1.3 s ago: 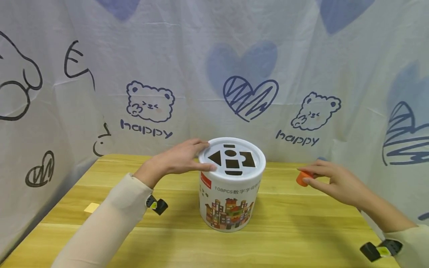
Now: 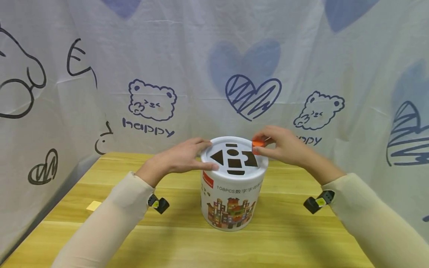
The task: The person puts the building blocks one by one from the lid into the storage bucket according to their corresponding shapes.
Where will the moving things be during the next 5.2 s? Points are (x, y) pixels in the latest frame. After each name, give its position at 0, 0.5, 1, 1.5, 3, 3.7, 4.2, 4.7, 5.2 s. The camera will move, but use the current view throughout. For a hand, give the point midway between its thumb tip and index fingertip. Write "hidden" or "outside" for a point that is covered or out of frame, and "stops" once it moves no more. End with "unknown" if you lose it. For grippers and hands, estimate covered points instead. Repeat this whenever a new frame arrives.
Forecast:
orange cylinder block: (258, 145) (241, 143) (233, 148) (233, 149) hidden hidden hidden hidden hidden
right hand: (249, 147) (233, 142) (228, 146) (226, 150) (246, 151) (255, 157) stops

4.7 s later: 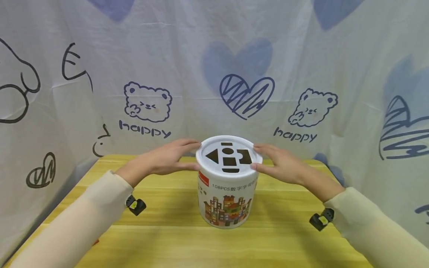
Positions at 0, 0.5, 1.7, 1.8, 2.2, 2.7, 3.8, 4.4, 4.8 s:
dark brown flat block: hidden (127, 204) (127, 204) (127, 204) (127, 203) (128, 202) (149, 184) (166, 167) (179, 152)
left hand: (200, 154) (185, 165) (139, 188) (138, 191) (134, 197) (133, 201) (155, 181) (169, 166) (181, 152)

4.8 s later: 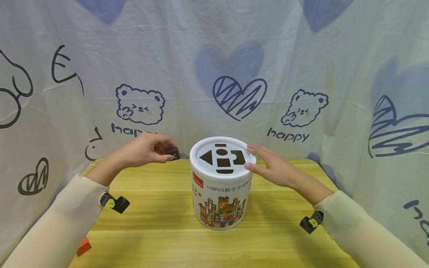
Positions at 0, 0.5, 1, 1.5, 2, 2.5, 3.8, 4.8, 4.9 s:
dark brown flat block: (173, 154) (193, 140) (207, 133) (221, 133) (222, 140) (222, 143) hidden hidden hidden
left hand: (175, 154) (194, 142) (207, 135) (221, 135) (221, 139) (220, 142) (185, 148) (144, 180) (141, 183)

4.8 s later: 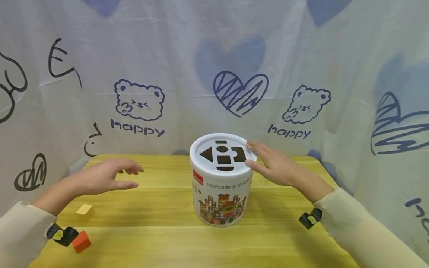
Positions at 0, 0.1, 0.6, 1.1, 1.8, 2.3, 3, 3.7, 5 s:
orange cube block: (82, 242) (82, 242) (82, 242) (82, 242) (81, 241) (86, 237) (106, 214) (133, 183) (205, 149)
left hand: (144, 176) (140, 179) (116, 196) (98, 219) (92, 233) (97, 230) (115, 207) (139, 180) (207, 148)

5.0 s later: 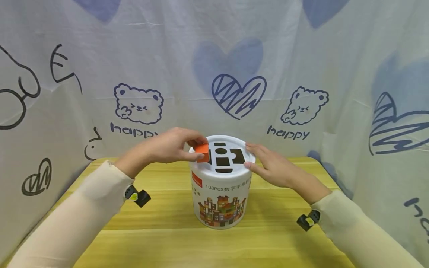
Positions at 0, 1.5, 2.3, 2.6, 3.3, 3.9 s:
orange cube block: (202, 153) (224, 163) hidden hidden hidden hidden
left hand: (205, 151) (225, 161) (203, 155) (184, 160) (137, 175) (107, 192)

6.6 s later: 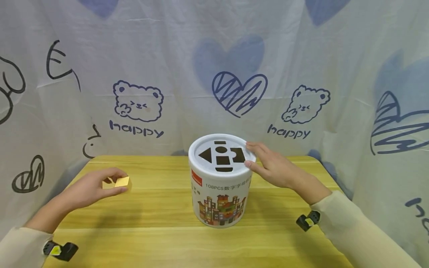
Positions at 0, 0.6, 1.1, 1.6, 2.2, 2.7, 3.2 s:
yellow cube block: (123, 183) (145, 165) (169, 154) (198, 147) (222, 148) (224, 155) hidden
left hand: (132, 182) (152, 166) (175, 157) (201, 150) (223, 150) (224, 156) (225, 159)

